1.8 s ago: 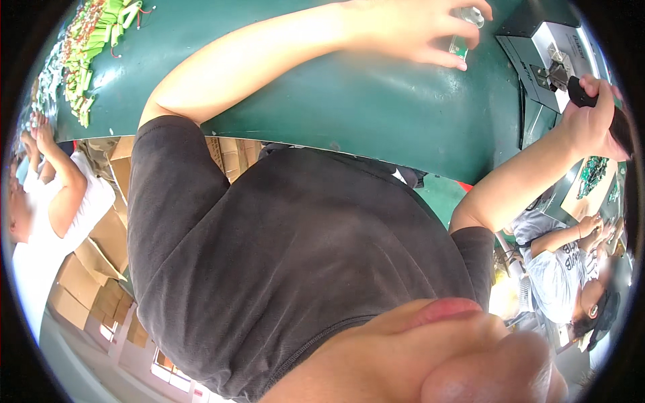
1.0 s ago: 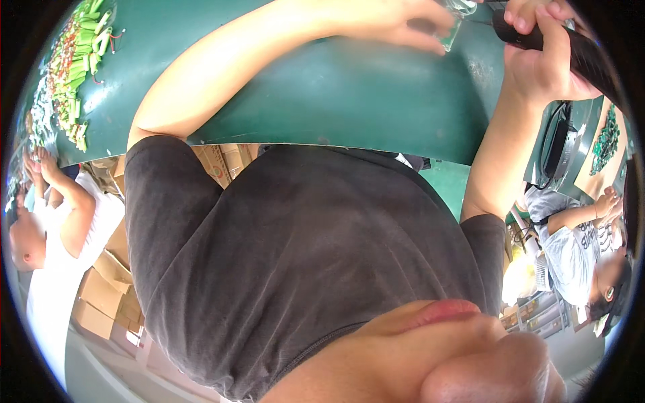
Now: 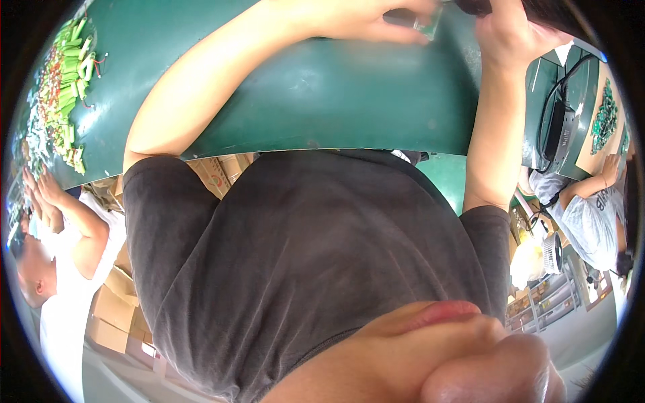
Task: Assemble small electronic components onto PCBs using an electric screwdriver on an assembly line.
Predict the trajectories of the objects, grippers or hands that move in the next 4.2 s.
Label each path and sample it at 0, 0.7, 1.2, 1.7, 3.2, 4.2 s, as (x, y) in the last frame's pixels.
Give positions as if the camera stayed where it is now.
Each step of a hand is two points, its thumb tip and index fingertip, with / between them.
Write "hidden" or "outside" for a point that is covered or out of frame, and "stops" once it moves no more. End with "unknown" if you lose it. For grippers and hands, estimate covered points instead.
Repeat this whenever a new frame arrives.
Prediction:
left hand: (414, 36)/(419, 15) (419, 34)/(443, 2) (417, 34)/(437, 4) (416, 35)/(429, 8) (415, 33)/(441, 1) (423, 40)/(426, 10)

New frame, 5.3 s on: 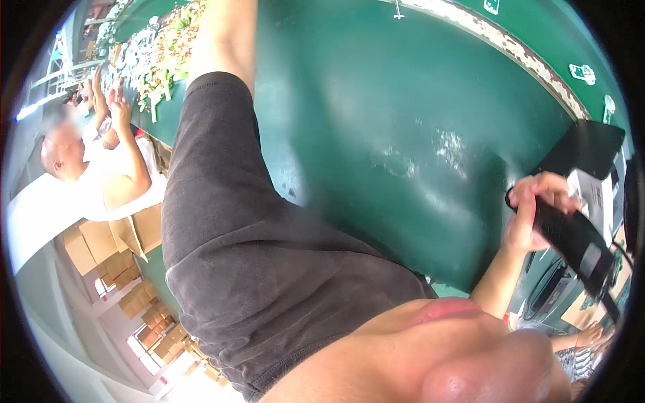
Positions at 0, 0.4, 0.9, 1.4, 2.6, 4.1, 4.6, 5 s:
black electric screwdriver: (568, 237) (570, 236) (565, 220) (569, 216) (601, 259) (584, 221) (578, 195) (592, 244)
clear housing with green circuit board: hidden hidden hidden hidden (495, 187) (497, 146) hidden hidden
left hand: outside outside outside outside (491, 199)/(518, 161) (489, 178)/(493, 152) outside (492, 60)/(493, 48)
right hand: (524, 186)/(567, 193) (563, 219)/(545, 196) (522, 176)/(564, 180) (522, 175)/(561, 178) unknown

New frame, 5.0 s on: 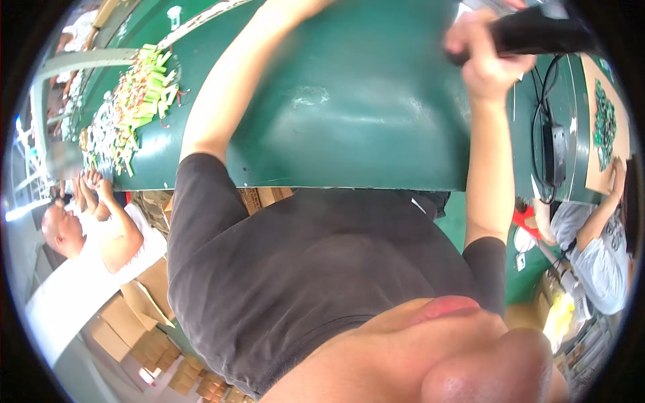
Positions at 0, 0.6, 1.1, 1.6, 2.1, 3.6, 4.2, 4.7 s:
black electric screwdriver: (524, 35) (525, 40) (484, 37) (467, 39) (489, 35) (514, 44) (477, 38) hidden
clear housing with green circuit board: hidden (408, 66) (410, 73) (409, 76) (381, 38) hidden hidden hidden
left hand: outside (401, 89)/(407, 66) (402, 93)/(409, 70) (405, 96)/(408, 77) (384, 52)/(389, 28) (410, 90)/(415, 71) (409, 87)/(413, 74) (409, 89)/(409, 73)
right hand: (481, 16)/outside (490, 11)/outside (437, 18)/outside (422, 14)/outside (435, 16)/outside (496, 27)/(484, 36) (443, 13)/outside (433, 20)/outside

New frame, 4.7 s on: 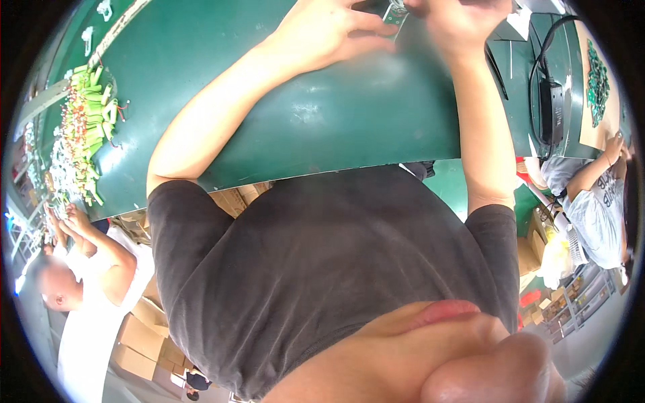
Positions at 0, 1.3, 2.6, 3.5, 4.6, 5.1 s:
black electric screwdriver: hidden (483, 7) outside outside outside outside
clear housing with green circuit board: (395, 17) (391, 22) outside outside hidden hidden
left hand: (390, 47)/(389, 28) (391, 8)/outside outside outside unknown

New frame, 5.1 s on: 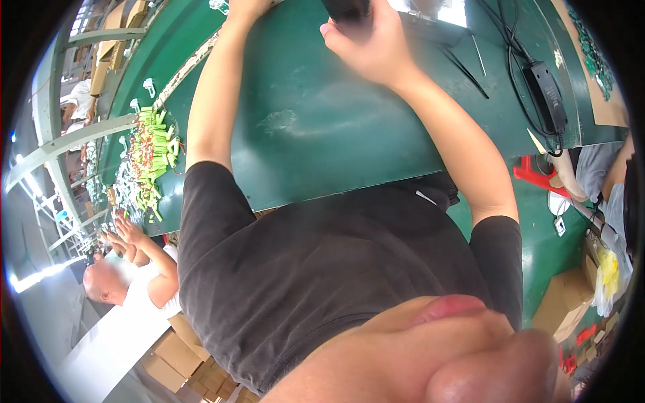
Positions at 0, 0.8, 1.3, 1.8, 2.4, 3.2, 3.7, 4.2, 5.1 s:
black electric screwdriver: (347, 9) outside (373, 17) (368, 23) (403, 8) outside outside outside (299, 7)
left hand: outside (362, 94)/(355, 73) (362, 95)/(356, 72) (362, 94)/(357, 72) (348, 88)/(343, 62) outside outside outside outside
right hand: (328, 26)/outside outside (348, 12)/outside (330, 20)/outside (342, 21)/outside (339, 32)/(338, 3) (436, 145)/(425, 72) (451, 171)/(441, 121) outside/(446, 402)

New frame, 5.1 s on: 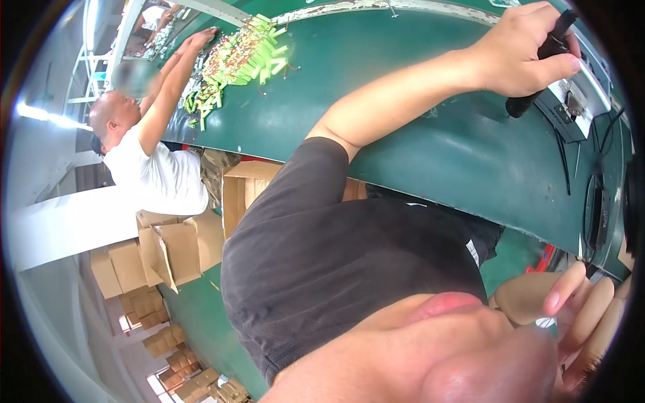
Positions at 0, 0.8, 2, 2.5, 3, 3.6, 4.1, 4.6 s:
black electric screwdriver: (545, 58) (555, 67) (542, 55) (561, 129) (605, 154) (608, 103) (556, 114) hidden
clear housing with green circuit board: hidden hidden outside outside (489, 39) (499, 107) (493, 121) (493, 120)
left hand: (580, 63)/(574, 49) (578, 76)/(578, 60) (562, 75)/(562, 45) (529, 33)/(532, 5) outside (503, 131)/(523, 97) (485, 132)/(491, 119) (487, 134)/(491, 122)
right hand: (557, 383)/(558, 376) outside (546, 153)/(559, 129) (516, 108)/(530, 91) (564, 129)/(582, 112) unknown

